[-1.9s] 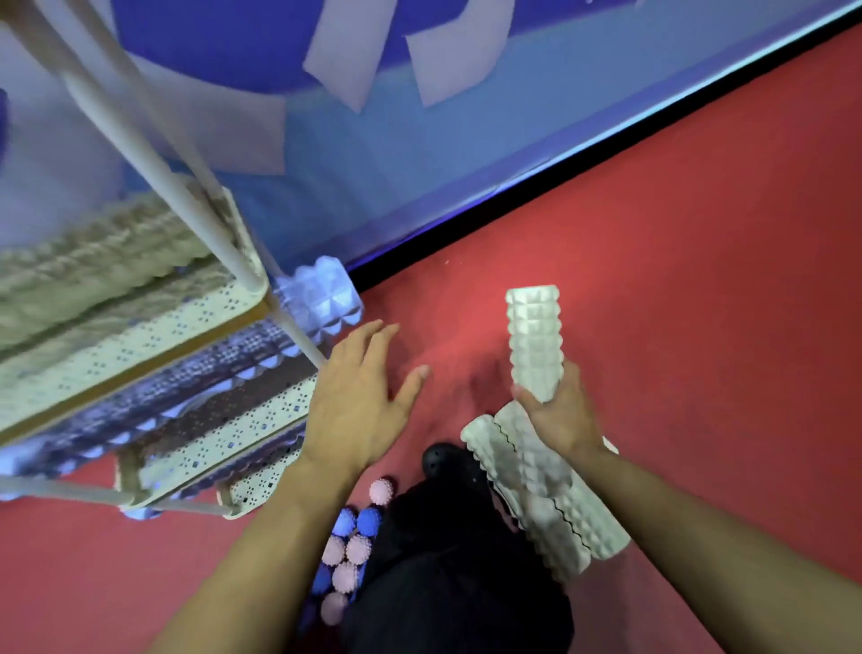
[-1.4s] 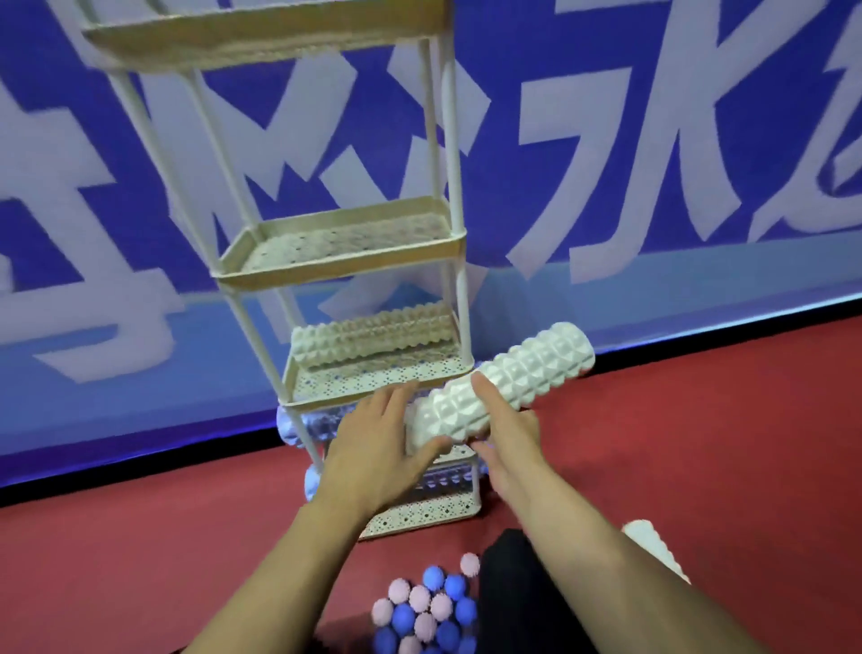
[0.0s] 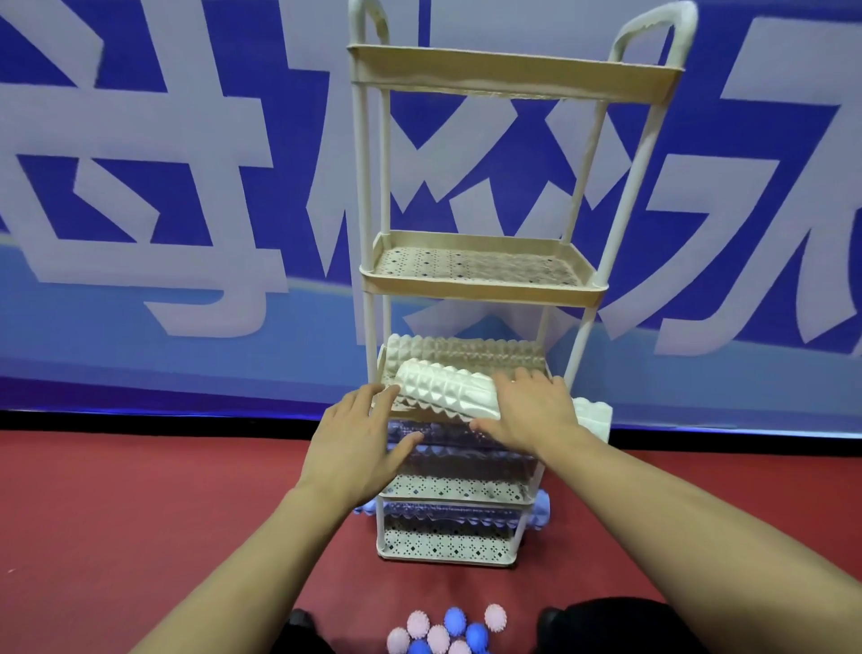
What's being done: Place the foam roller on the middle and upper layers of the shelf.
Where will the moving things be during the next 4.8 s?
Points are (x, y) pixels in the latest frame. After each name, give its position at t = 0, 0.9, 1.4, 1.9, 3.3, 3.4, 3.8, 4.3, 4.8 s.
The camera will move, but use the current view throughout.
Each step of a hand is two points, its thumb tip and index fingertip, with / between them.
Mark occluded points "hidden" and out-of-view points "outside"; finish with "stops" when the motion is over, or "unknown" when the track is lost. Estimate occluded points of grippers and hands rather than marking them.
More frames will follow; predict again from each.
white foam roller: (498, 399) (466, 388) (449, 387) stops
white foam roller: outside outside outside outside (762, 604) (781, 579) (733, 458) (516, 419) (474, 428)
left hand: (418, 430)/(395, 383) (434, 429)/(414, 390) (543, 457)/(521, 414) (789, 591)/(749, 545) (773, 538)/(731, 516) (781, 527)/(741, 509) (646, 440)/(638, 453) (414, 399)/(415, 412) (375, 384)/(378, 393)
right hand: (471, 420)/(497, 378) (462, 394)/(464, 367) (575, 464)/(573, 433) outside/(727, 651) (745, 624)/(784, 623) (759, 591)/(797, 588) (728, 460)/(738, 445) (531, 452)/(508, 477) (478, 481)/(479, 401)

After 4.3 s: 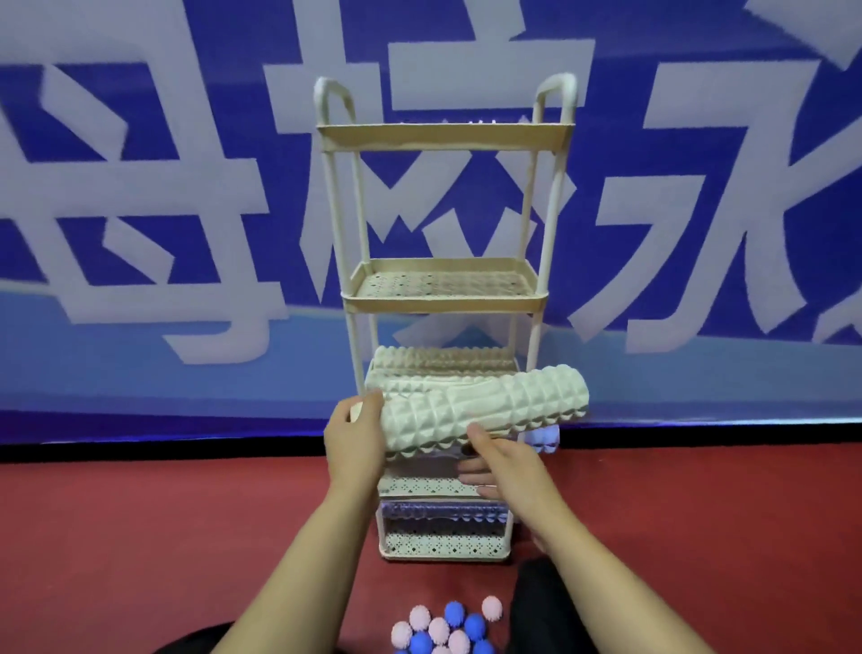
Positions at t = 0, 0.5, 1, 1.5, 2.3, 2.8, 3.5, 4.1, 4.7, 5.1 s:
white foam roller: (474, 409) (441, 420) (467, 378) (451, 349) (443, 359) stops
white foam roller: outside outside outside outside outside outside outside outside (694, 576) (646, 434)
left hand: (379, 392)/(383, 404) (349, 382)/(352, 390) (374, 388)/(361, 383) (379, 414)/(367, 402) (410, 432)/(396, 416) (595, 483)/(574, 459) (727, 522)/(705, 506) (725, 505)/(705, 493) (693, 500)/(670, 490) (653, 382)/(598, 347)
right hand: (469, 426)/(461, 451) (433, 454)/(437, 393) (441, 393)/(468, 352) (426, 364)/(440, 327) (446, 382)/(448, 359) (617, 524)/(620, 499) outside outside (693, 568)/(699, 576) (654, 438)/(641, 432)

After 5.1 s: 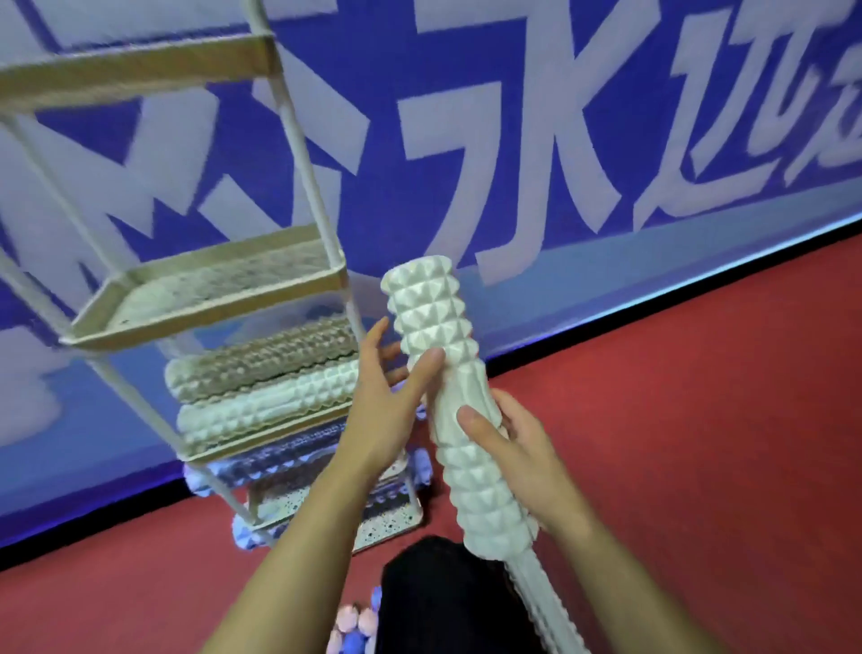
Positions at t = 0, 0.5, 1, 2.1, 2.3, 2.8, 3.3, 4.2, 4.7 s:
white foam roller: (458, 405) (243, 290) (229, 254) (245, 264) (242, 251) stops
white foam roller: (545, 604) (545, 604) (545, 604) (545, 604) (545, 604) (545, 604) (545, 604) (545, 599) (553, 439)
left hand: (440, 353)/(395, 316) (9, 270)/outside (130, 267)/(103, 222) (154, 264)/(134, 232) (171, 293)/(158, 262) (475, 410)/(459, 377) (549, 466)/(538, 445) (549, 451)/(539, 437) (518, 428)/(506, 421)
right hand: (459, 412)/(455, 402) (184, 335)/(195, 240) (165, 267)/(169, 202) (202, 242)/(209, 209) (227, 297)/(232, 258) (484, 421)/(484, 385) (558, 541)/(567, 531) (524, 585)/(549, 576) (541, 444)/(547, 451)

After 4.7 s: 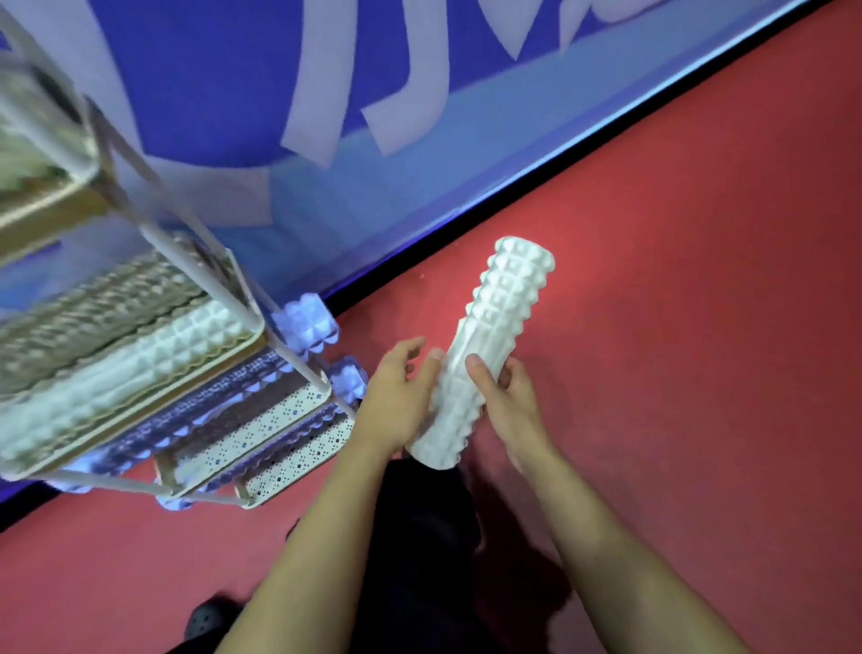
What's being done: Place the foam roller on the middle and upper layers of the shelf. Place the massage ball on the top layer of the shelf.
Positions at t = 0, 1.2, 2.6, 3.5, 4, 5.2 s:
white foam roller: (481, 353) outside outside outside stops
blue spiky massage ball: hidden hidden hidden hidden outside (301, 578)
blue spiky massage ball: hidden hidden hidden hidden (307, 618) (384, 537)
left hand: (440, 349)/(427, 338) outside outside outside (198, 588)/(166, 562) (310, 570)/(293, 580)
right hand: (469, 359)/(478, 361) outside outside outside (269, 549)/(279, 497) (378, 550)/(390, 530)

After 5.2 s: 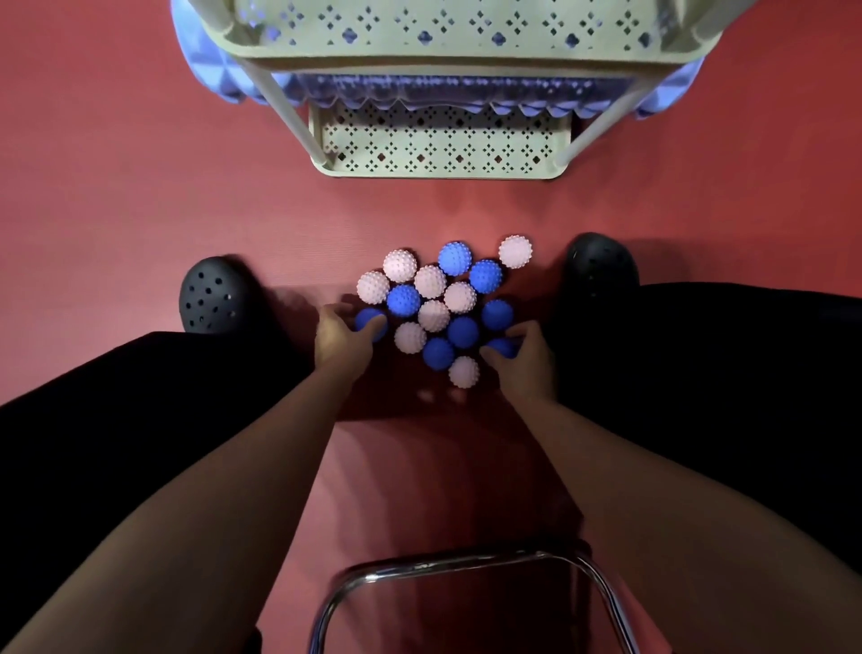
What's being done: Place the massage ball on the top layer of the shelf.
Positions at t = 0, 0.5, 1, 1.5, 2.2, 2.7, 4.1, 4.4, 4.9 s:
blue spiky massage ball: (370, 324) (371, 336) (371, 353) (372, 382) hidden hidden hidden hidden hidden
pink spiky massage ball: (373, 287) (373, 287) (369, 294) (368, 304) hidden hidden hidden hidden hidden
blue spiky massage ball: (501, 348) (492, 377) (482, 405) (521, 450) hidden hidden hidden hidden hidden
pink spiky massage ball: (463, 371) (463, 371) (465, 371) (539, 375) hidden hidden hidden hidden hidden
left hand: (383, 320)/(352, 313) (362, 299)/(355, 285) (380, 289)/(362, 287) (343, 308)/(377, 300) unknown
right hand: (481, 355)/(507, 341) (459, 371)/(481, 362) (459, 374)/(470, 371) (547, 359)/(507, 372) unknown

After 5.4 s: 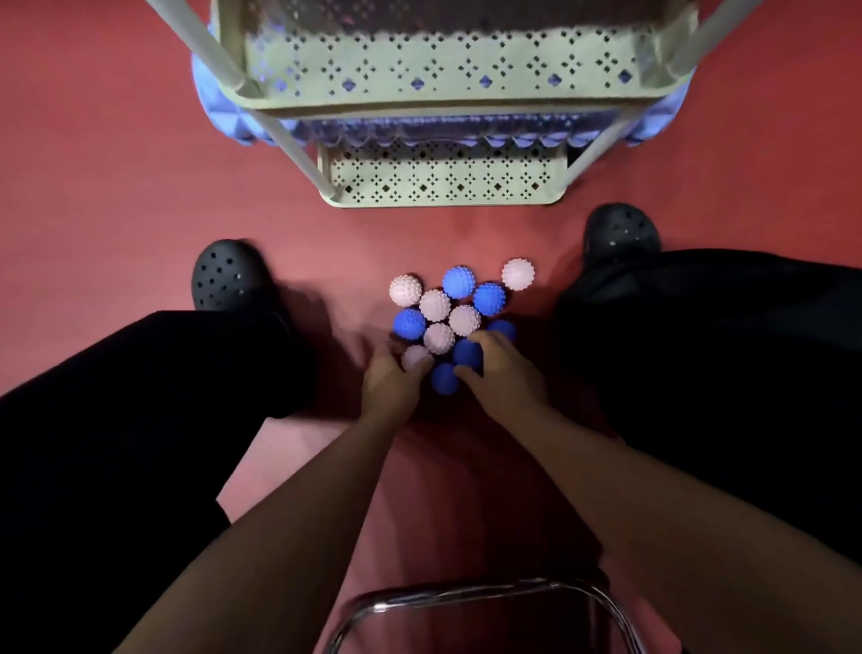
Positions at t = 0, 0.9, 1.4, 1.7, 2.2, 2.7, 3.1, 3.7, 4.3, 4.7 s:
pink spiky massage ball: (416, 359) hidden hidden hidden (397, 383) hidden hidden hidden hidden hidden
blue spiky massage ball: (409, 324) (408, 324) (408, 324) (395, 324) (388, 311) hidden hidden hidden hidden hidden
blue spiky massage ball: (467, 353) hidden hidden hidden (500, 363) hidden hidden hidden hidden hidden
pink spiky massage ball: (438, 338) (438, 338) (438, 338) (439, 342) (506, 295) hidden hidden hidden hidden hidden
left hand: (428, 358)/(406, 355) (396, 332)/(392, 342) (429, 322)/(405, 318) (409, 320)/(389, 327) (375, 291)/(430, 326) unknown
right hand: (459, 372)/(471, 340) (446, 350)/(455, 345) (430, 350)/(446, 319) (432, 344)/(452, 334) (530, 285)/(507, 243) unknown

